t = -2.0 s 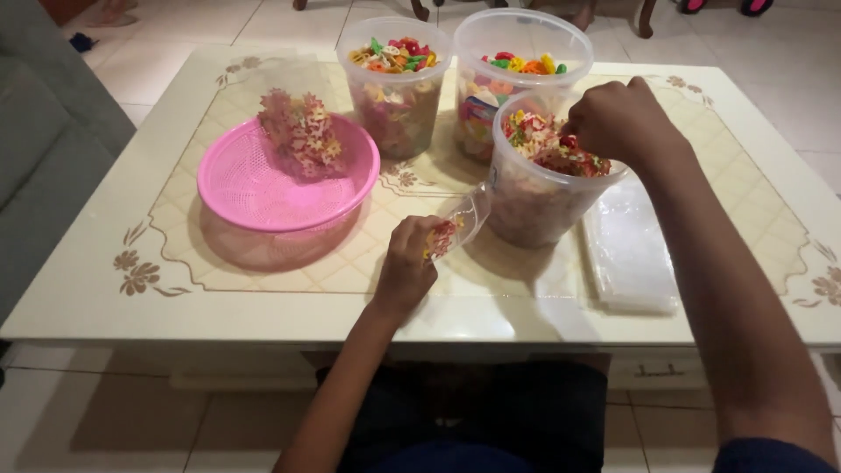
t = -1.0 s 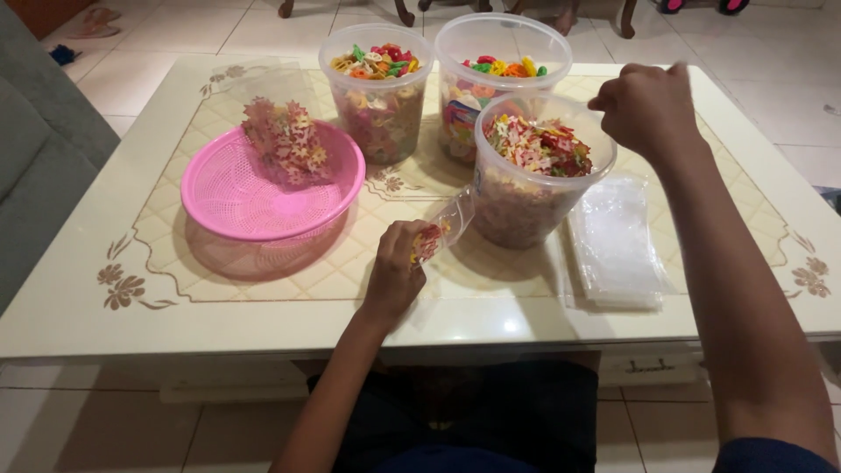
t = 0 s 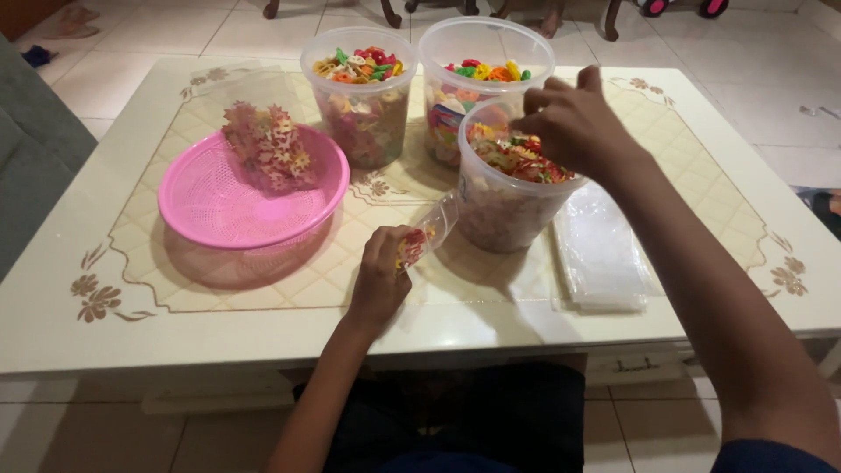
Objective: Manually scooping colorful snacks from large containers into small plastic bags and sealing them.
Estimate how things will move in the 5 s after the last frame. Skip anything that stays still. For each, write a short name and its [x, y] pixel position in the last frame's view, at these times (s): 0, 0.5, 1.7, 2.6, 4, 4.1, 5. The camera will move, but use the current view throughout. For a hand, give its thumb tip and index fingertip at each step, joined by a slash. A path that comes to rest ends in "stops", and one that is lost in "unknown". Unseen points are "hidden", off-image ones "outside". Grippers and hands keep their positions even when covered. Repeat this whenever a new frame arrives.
clear plastic spoon: [554, 134] [573, 129] [516, 171] [539, 142] [536, 149] [525, 157] [573, 129]
right hand: [523, 130]/[506, 130] [625, 118]/[597, 123] [549, 168]/[546, 179] [559, 149]/[553, 147] [581, 146]/[558, 148] [580, 160]/[557, 158] [608, 108]/[619, 124]

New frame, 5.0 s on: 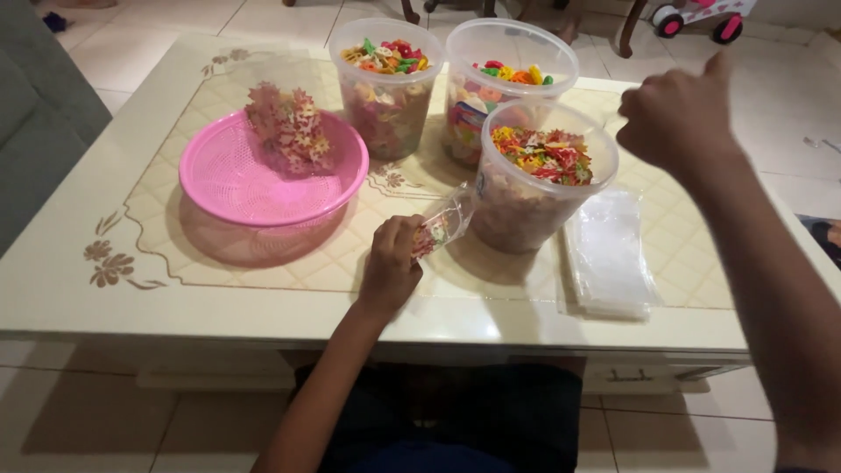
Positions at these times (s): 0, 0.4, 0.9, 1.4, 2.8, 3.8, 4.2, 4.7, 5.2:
clear plastic spoon: [595, 134] [536, 151] [574, 144] [579, 151] [599, 132] [543, 154] [562, 144] [552, 156] [564, 156]
right hand: [632, 117]/[642, 133] [553, 150]/[545, 157] [607, 143]/[594, 151] [612, 146]/[601, 157] [640, 130]/[635, 129] [555, 153]/[549, 159] [601, 148]/[578, 153] [600, 168]/[571, 153] [526, 195]/[513, 190]

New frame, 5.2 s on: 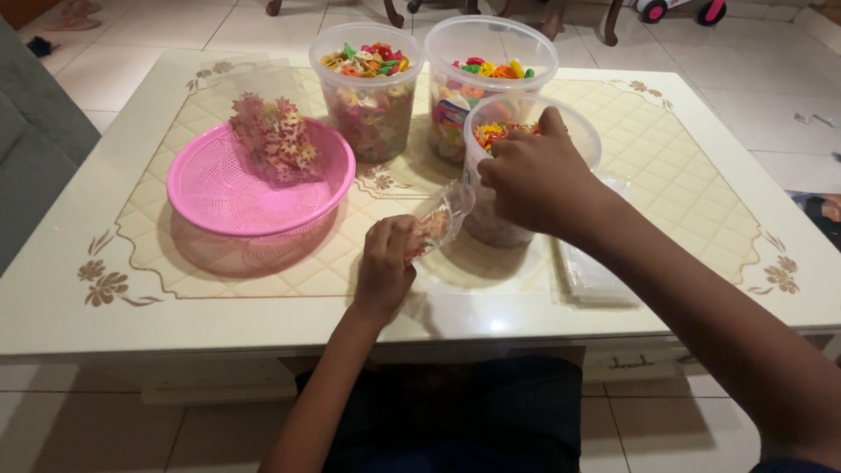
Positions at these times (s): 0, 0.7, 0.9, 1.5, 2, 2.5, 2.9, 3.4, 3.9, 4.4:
small clear bag of flower-shaped snacks: [432, 229] [404, 237] [409, 241] [405, 246] [410, 246] [411, 245] [406, 245] [399, 248] [424, 212] [416, 210]
clear plastic spoon: [542, 149] [558, 149] stops
left hand: [401, 259]/[413, 221] [400, 226]/[407, 225] [399, 214]/[424, 225] [403, 219]/[403, 206] [414, 230]/[412, 219] [418, 228]/[416, 224] [413, 223]/[412, 215] [393, 219]/[396, 210] [428, 253]/[415, 247] [421, 247]/[417, 240]
right hand: [508, 190]/[494, 185] [512, 160]/[511, 150] [410, 239]/[421, 221] [391, 281]/[398, 260] [410, 269]/[421, 269] [399, 245]/[409, 255] [396, 249]/[407, 247] [406, 297]/[409, 242] [416, 254]/[426, 242] [437, 249]/[430, 255]

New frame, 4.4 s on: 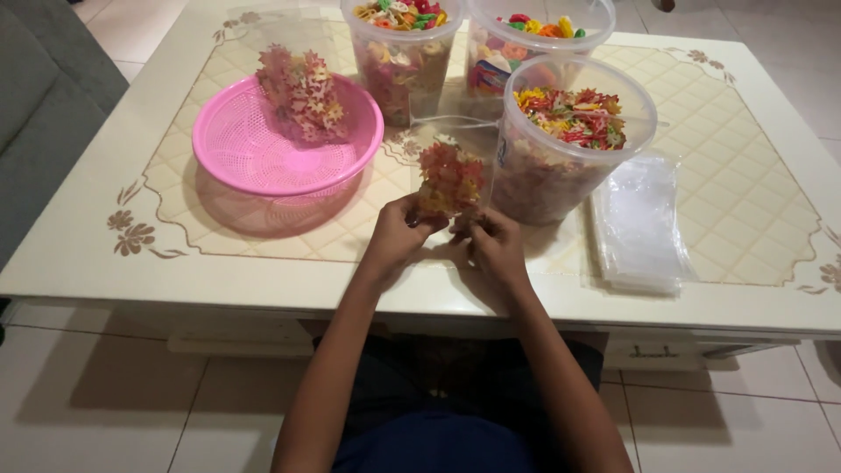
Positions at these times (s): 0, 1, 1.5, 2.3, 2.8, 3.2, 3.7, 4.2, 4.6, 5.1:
small clear bag of flower-shaped snacks: [449, 179] [447, 197] [435, 194] [429, 205] [435, 217] [429, 222] [428, 228] [430, 212] stops
left hand: [452, 218]/[448, 210] [455, 208]/[457, 198] [458, 204]/[452, 198] [444, 204]/[442, 190] [446, 191]/[446, 209] [441, 190]/[441, 186] [430, 188]/[435, 177] [437, 197]/[433, 182] [448, 212]/[431, 194] [456, 216]/[444, 202]
right hand: [468, 221]/[461, 227] [451, 210]/[453, 189] [439, 200]/[442, 187] [438, 205]/[440, 187] [438, 209]/[444, 186] [428, 214]/[433, 176] [433, 208]/[435, 191] [426, 236]/[437, 221] [419, 234]/[435, 223] [427, 228]/[444, 232]

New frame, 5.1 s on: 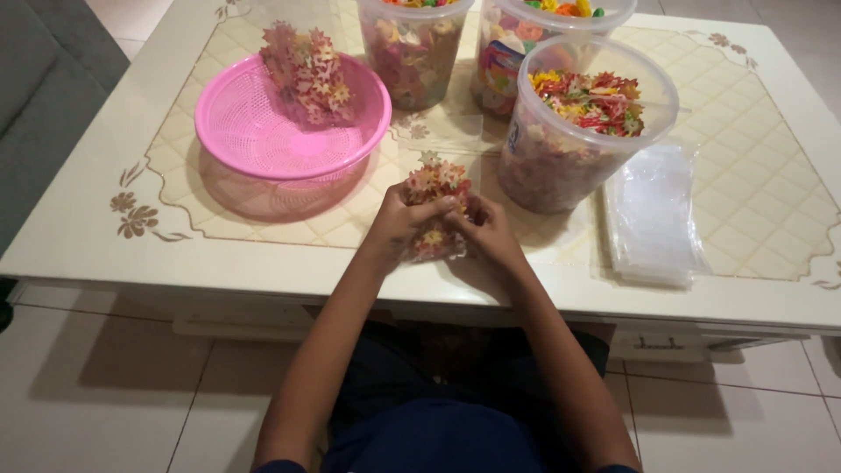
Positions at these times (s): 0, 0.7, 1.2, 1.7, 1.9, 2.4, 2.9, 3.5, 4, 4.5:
small clear bag of flower-shaped snacks: [436, 201] [446, 212] [448, 216] [451, 224] [452, 221] [452, 222] [441, 209] [435, 224] [439, 225] [430, 229]
left hand: [466, 203]/[454, 188] [473, 224]/[465, 200] [475, 228]/[471, 204] [473, 237]/[473, 214] [476, 242]/[478, 217] [473, 245]/[476, 218] [465, 216]/[464, 194] [415, 155]/[427, 175] [408, 154]/[439, 173] [418, 161]/[414, 176]
right hand: [435, 214]/[453, 219] [494, 149]/[487, 160] [480, 152]/[475, 163] [455, 163]/[460, 174] [453, 161]/[455, 174] [462, 160]/[463, 170] [459, 191]/[462, 174] [425, 233]/[445, 235] [432, 233]/[445, 223] [436, 239]/[443, 229]

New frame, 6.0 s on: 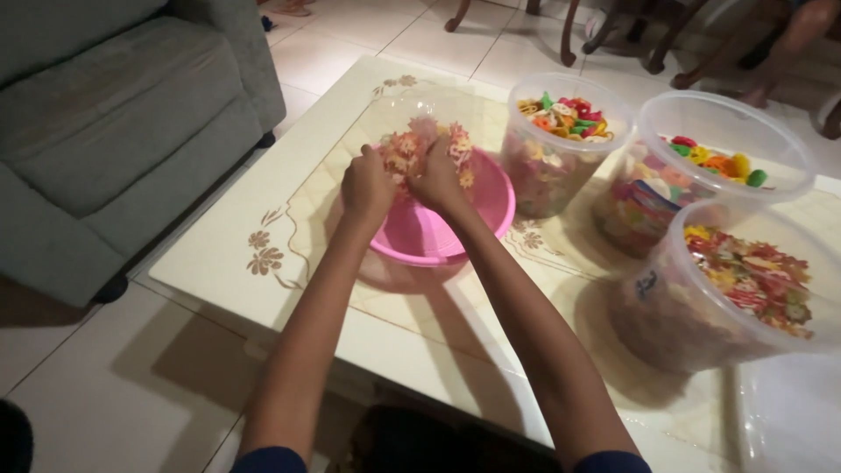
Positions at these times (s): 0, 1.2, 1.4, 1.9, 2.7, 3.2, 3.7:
empty clear plastic bag: [795, 414] [795, 414] [795, 414] [795, 414] [795, 414] [795, 414] outside
left hand: [391, 178]/[373, 162] [405, 182]/[401, 177] [402, 181]/[400, 176] [406, 170]/[402, 170] [485, 233]/[498, 222] [513, 344]/[515, 326] [520, 349]/[523, 335]
right hand: [400, 177]/[421, 157] [402, 222]/[405, 209] [406, 223]/[407, 207] [416, 229]/[409, 214] [508, 272]/[494, 246] [735, 427]/[773, 396] outside

